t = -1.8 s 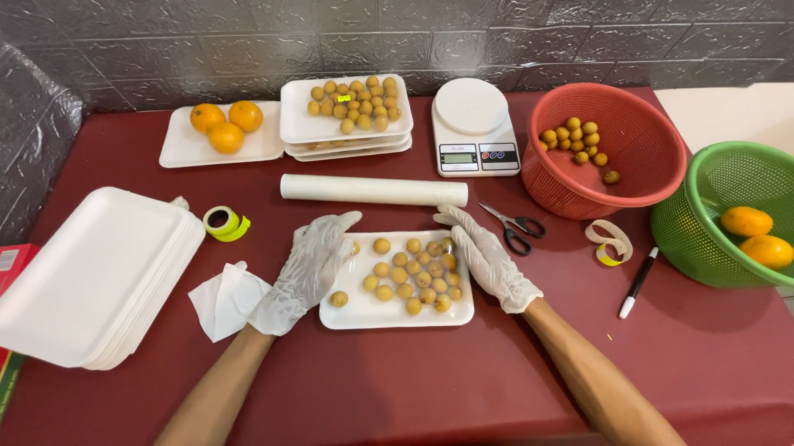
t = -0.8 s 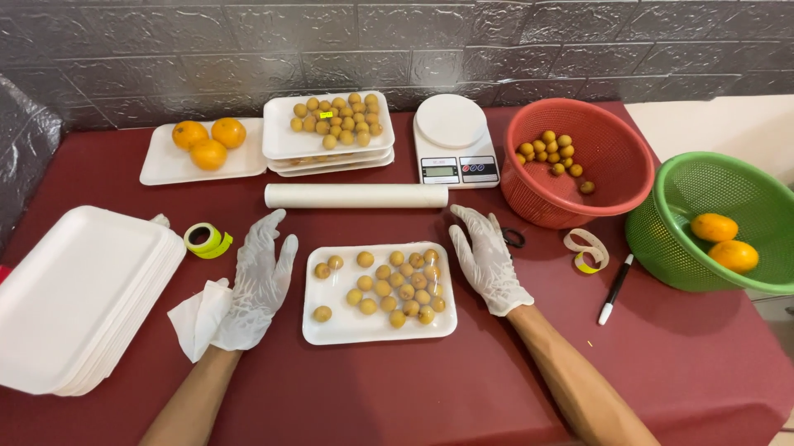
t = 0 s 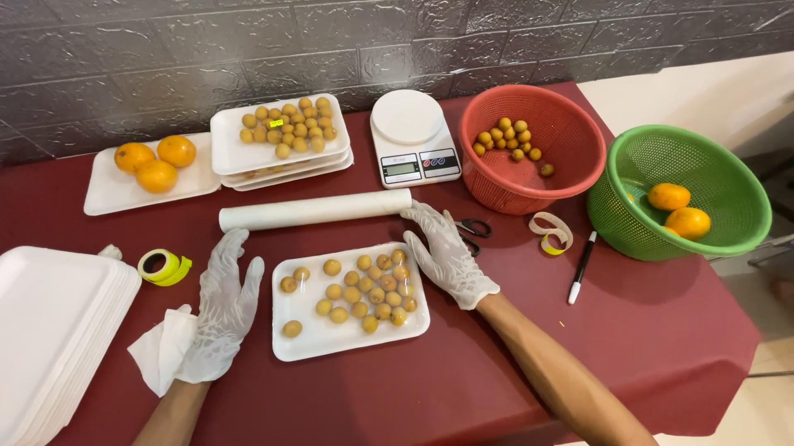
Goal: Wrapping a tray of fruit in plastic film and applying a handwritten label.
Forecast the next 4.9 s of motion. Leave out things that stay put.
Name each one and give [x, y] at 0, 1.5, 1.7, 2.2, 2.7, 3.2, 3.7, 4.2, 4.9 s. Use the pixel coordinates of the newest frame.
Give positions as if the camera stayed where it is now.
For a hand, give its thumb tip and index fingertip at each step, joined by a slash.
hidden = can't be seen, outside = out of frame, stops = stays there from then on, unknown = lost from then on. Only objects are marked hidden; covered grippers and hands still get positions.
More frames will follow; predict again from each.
roll of plastic cling film: [315, 209] [275, 197] stops
strip of yellow labels: [551, 234] [556, 230] [546, 228] [545, 304] [509, 322] [503, 324] [500, 326] [492, 329] [487, 330]
black marker with white ends: [582, 268] [582, 268] [582, 268] [582, 268] [582, 268] [582, 268] [582, 268] [583, 268] [555, 355]
left hand: [259, 261]/[246, 232] [262, 265]/[252, 236] [262, 264]/[251, 236] [260, 262]/[233, 223] [391, 333]/[393, 285] [489, 385]/[502, 336] [491, 383]/[502, 336] [489, 378]/[493, 322] [479, 364]/[490, 326]
right hand: [406, 235]/[404, 206] [548, 258]/[553, 246] [543, 256]/[549, 240] [524, 294]/[531, 268] [504, 301]/[490, 262] [499, 315]/[490, 260] [477, 241]/[469, 228] [563, 264]/[574, 252] [520, 346]/[542, 347]

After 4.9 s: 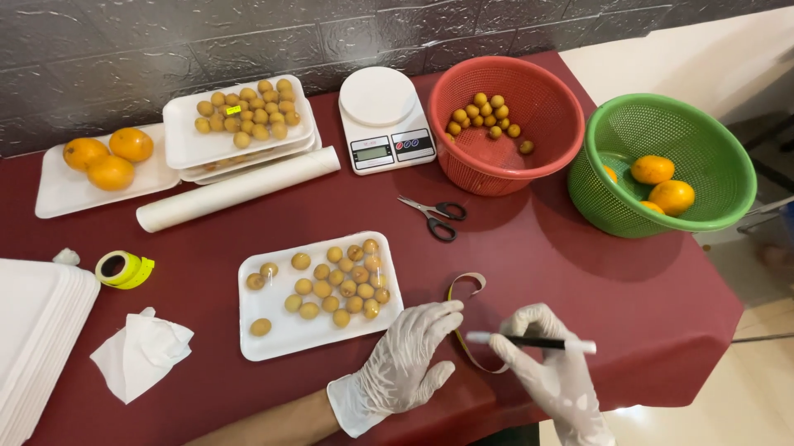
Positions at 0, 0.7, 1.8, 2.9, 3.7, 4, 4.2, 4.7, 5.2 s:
strip of yellow labels: [459, 320] [459, 320] [471, 302] [471, 311] stops
black marker with white ends: [531, 342] [624, 349] [493, 283] [510, 278] [502, 267] [499, 267] [495, 268] [496, 265] [506, 264]
left hand: [450, 356]/[462, 317] [454, 352]/[453, 359] [460, 335]/[453, 333] [455, 340]/[467, 307] stops
right hand: [494, 334]/[516, 336] [575, 327]/[565, 321] [476, 306]/[490, 295] [486, 262]/[460, 263] [462, 277]/[462, 284] [460, 279]/[461, 285] [457, 279]/[458, 286] [459, 277]/[462, 287] [465, 276]/[467, 287]

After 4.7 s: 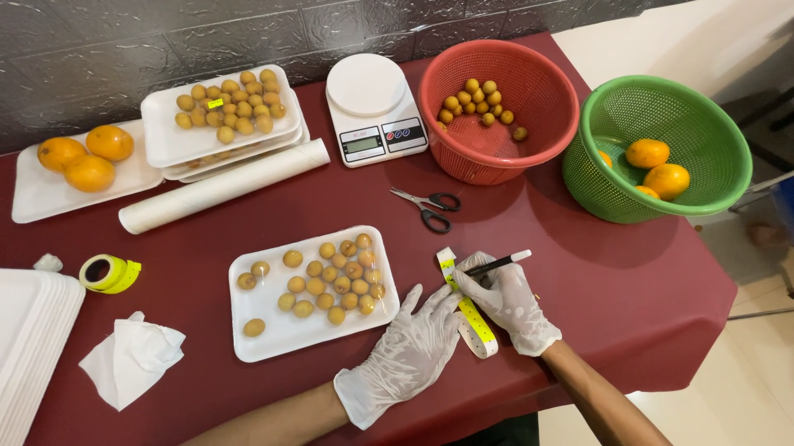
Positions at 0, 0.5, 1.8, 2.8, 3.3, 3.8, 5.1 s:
black marker with white ends: [491, 265] [501, 263] [506, 259] [506, 298] [504, 297] [498, 319] [468, 258]
small yellow handwritten label: hidden hidden [461, 280] [461, 280] [461, 280] [461, 280] [473, 291]
left hand: [453, 338]/[459, 306] [452, 338]/[462, 307] [451, 336]/[460, 306] [447, 322]/[449, 311] [446, 323]/[447, 305] [445, 332]/[445, 326] [447, 343]/[465, 316]
right hand: [454, 272]/[457, 282] [460, 271]/[463, 282] [466, 266]/[468, 279] [473, 307]/[473, 302] [473, 307]/[472, 303] [459, 335]/[453, 321] [464, 309]/[450, 271]

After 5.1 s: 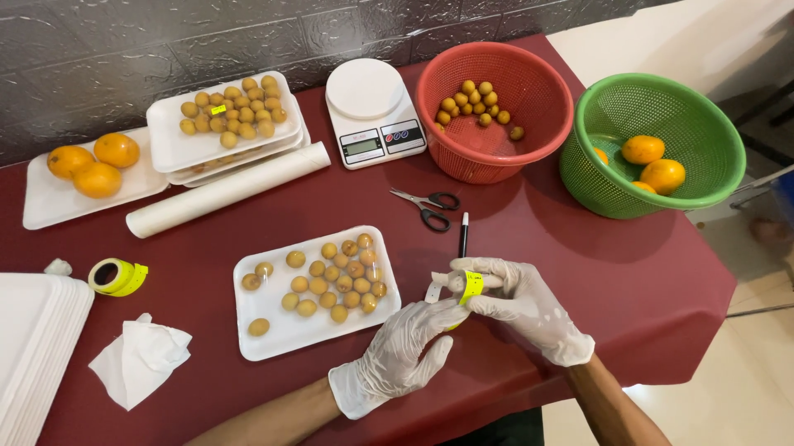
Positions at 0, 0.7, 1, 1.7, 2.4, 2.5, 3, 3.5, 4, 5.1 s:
strip of yellow labels: [462, 291] [449, 300] [454, 315] [448, 319] [451, 322] [450, 322] [445, 325] [471, 301] [485, 284] [470, 281]
small yellow handwritten label: [473, 285] [458, 301] [456, 302] [451, 302] [454, 303] [453, 303] [446, 307] [324, 275] [321, 279] [328, 276]
left hand: [448, 336]/[465, 309] [453, 304]/[450, 282] [454, 299]/[455, 281] [446, 296]/[454, 279] [445, 293]/[455, 284] [441, 293]/[456, 286] [432, 301]/[432, 306] [327, 269]/[333, 272] [322, 266]/[321, 270] [322, 271]/[312, 273]
right hand: [464, 303]/[450, 266] [448, 313]/[441, 299] [452, 312]/[444, 293] [449, 312]/[442, 293] [448, 311]/[446, 312] [447, 311]/[446, 316] [442, 311]/[437, 310] [472, 275]/[470, 243] [489, 268]/[495, 225] [493, 258]/[497, 233]

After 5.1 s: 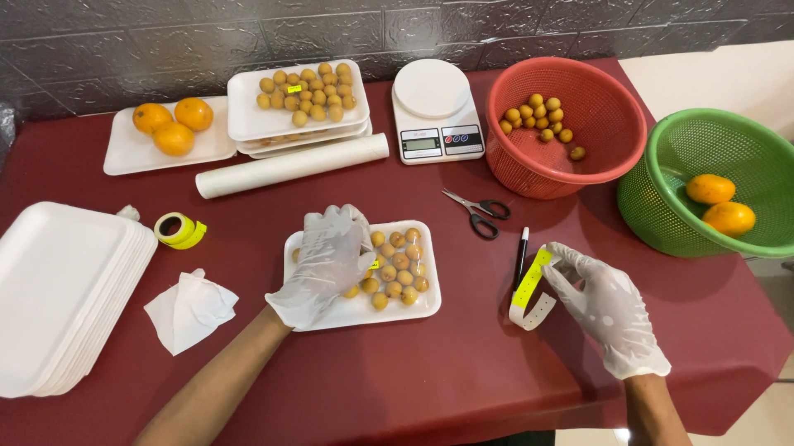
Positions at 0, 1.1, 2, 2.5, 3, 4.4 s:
film-wrapped white tray of small round fruit: [362, 275] [362, 275] [362, 275] [360, 277] [356, 276] [303, 86]
strip of yellow labels: [527, 289] [516, 290] [509, 306] stops
small yellow handwritten label: [373, 263] [373, 265] [371, 266] [372, 266] [369, 265] [313, 74]
left hand: [368, 257]/[359, 257] [360, 268]/[347, 258] [314, 229]/[308, 216] [272, 275]/[284, 274] [288, 278]/[289, 268] [233, 96]/[235, 93]
right hand: [543, 272]/[548, 249] [544, 279]/[545, 257] [495, 263]/[489, 242] [437, 259]/[439, 240] [423, 265]/[417, 246] [359, 70]/[358, 66]

